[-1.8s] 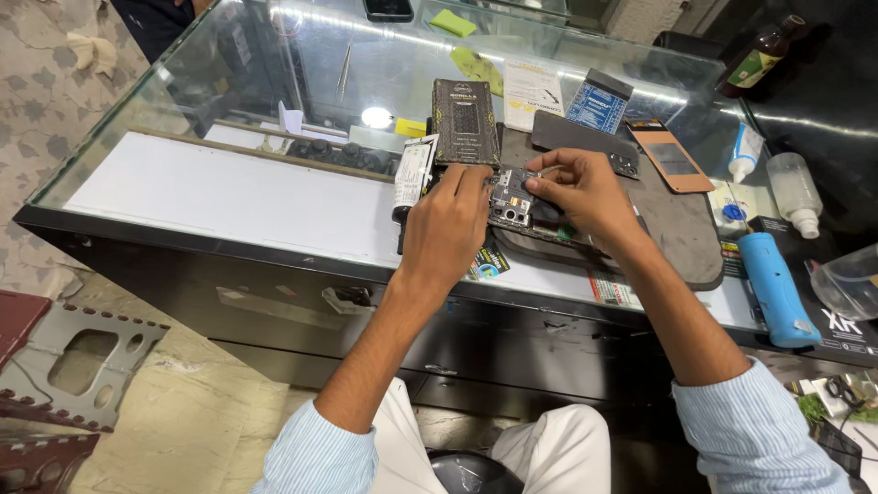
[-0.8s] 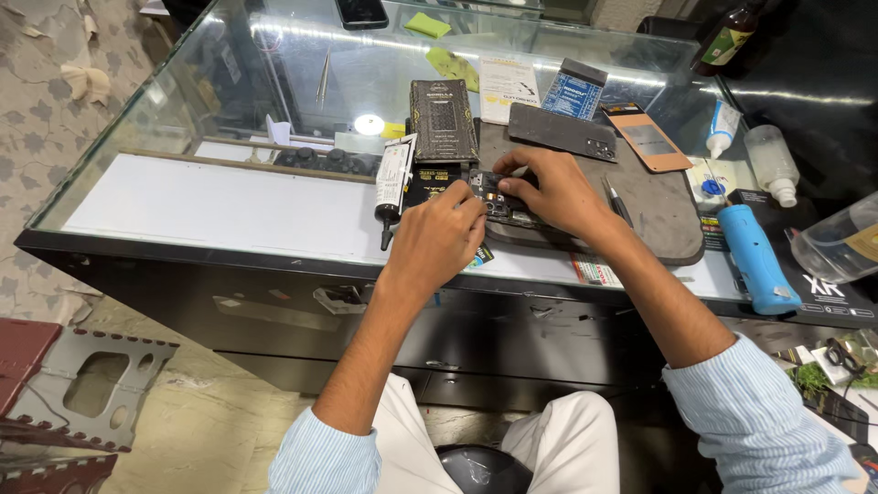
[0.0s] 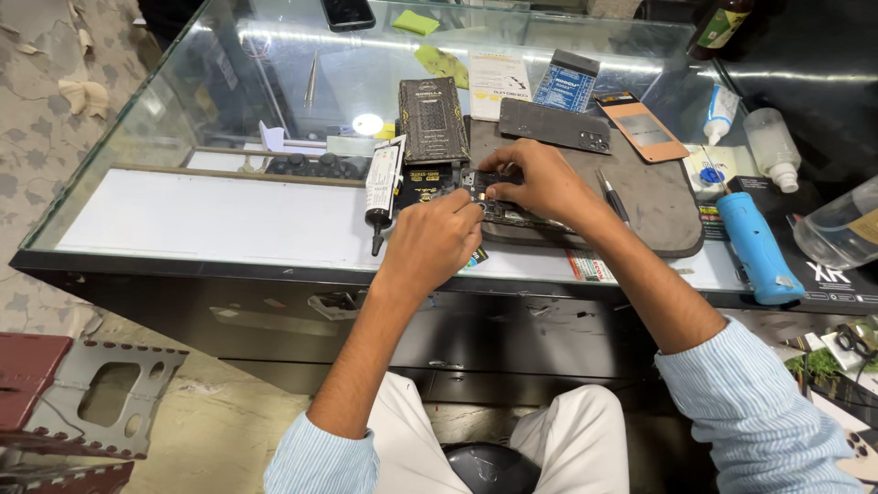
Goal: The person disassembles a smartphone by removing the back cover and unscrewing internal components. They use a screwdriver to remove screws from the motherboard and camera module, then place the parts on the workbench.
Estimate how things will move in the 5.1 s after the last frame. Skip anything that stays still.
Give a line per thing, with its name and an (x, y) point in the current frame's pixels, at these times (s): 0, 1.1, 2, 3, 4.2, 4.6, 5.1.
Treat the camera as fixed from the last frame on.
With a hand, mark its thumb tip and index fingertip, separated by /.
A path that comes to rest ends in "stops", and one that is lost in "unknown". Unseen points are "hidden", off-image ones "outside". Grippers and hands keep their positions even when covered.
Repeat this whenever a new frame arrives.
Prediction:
opened smartphone with exposed battery: (516, 206) (517, 197) (541, 183) (480, 168) (535, 194) (536, 199) (542, 199)
black-handled precision screwdriver: (615, 202) (615, 202) hidden (614, 186) (635, 151) (614, 146) (710, 196)
white glue tube with black nozzle: (383, 182) (383, 182) (383, 182) (383, 182) (383, 182) (383, 182) (384, 153)
left hand: (478, 225)/(469, 224) (479, 179)/(466, 179) (497, 135)/(499, 109) (517, 199)/(508, 178) (586, 233)/(569, 219) (502, 247)/(494, 203) (381, 181)/(370, 141)
right hand: (489, 197)/(484, 169) (495, 191)/(488, 145) (515, 157)/(523, 99) (640, 202)/(634, 213) (592, 188)/(624, 170) (583, 201)/(619, 177) (691, 197)/(694, 222)

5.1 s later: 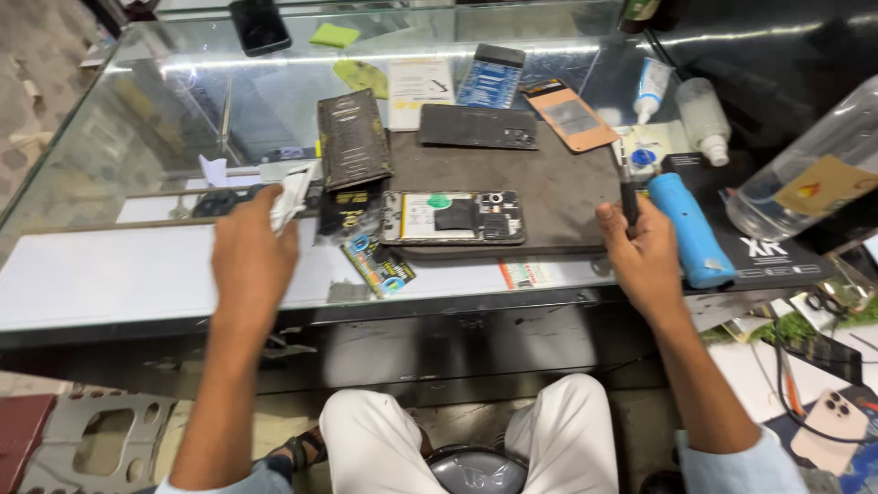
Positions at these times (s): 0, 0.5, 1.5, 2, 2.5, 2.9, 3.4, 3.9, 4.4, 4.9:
black-handled precision screwdriver: (628, 196) (628, 194) (625, 205) (624, 205) (624, 204) (630, 203) (572, 251) (545, 307) (551, 308) (552, 313)
white glue tube with black nozzle: (291, 196) (250, 220) stops
left hand: (292, 225)/(275, 187) (407, 239)/(392, 187) (391, 199)/(398, 199) (390, 199)/(390, 193) (396, 207)/(395, 210) (401, 202)/(403, 198) (429, 225)/(437, 222) (463, 264)/(475, 260) stops
right hand: (600, 204)/(611, 228) (626, 206)/(617, 239) (603, 209)/(612, 237) (600, 212)/(608, 237) (596, 212)/(614, 242) (611, 210)/(608, 226) (572, 273)/(589, 248) (545, 321)/(559, 295) (554, 314)/(558, 291) (546, 319)/(561, 288)

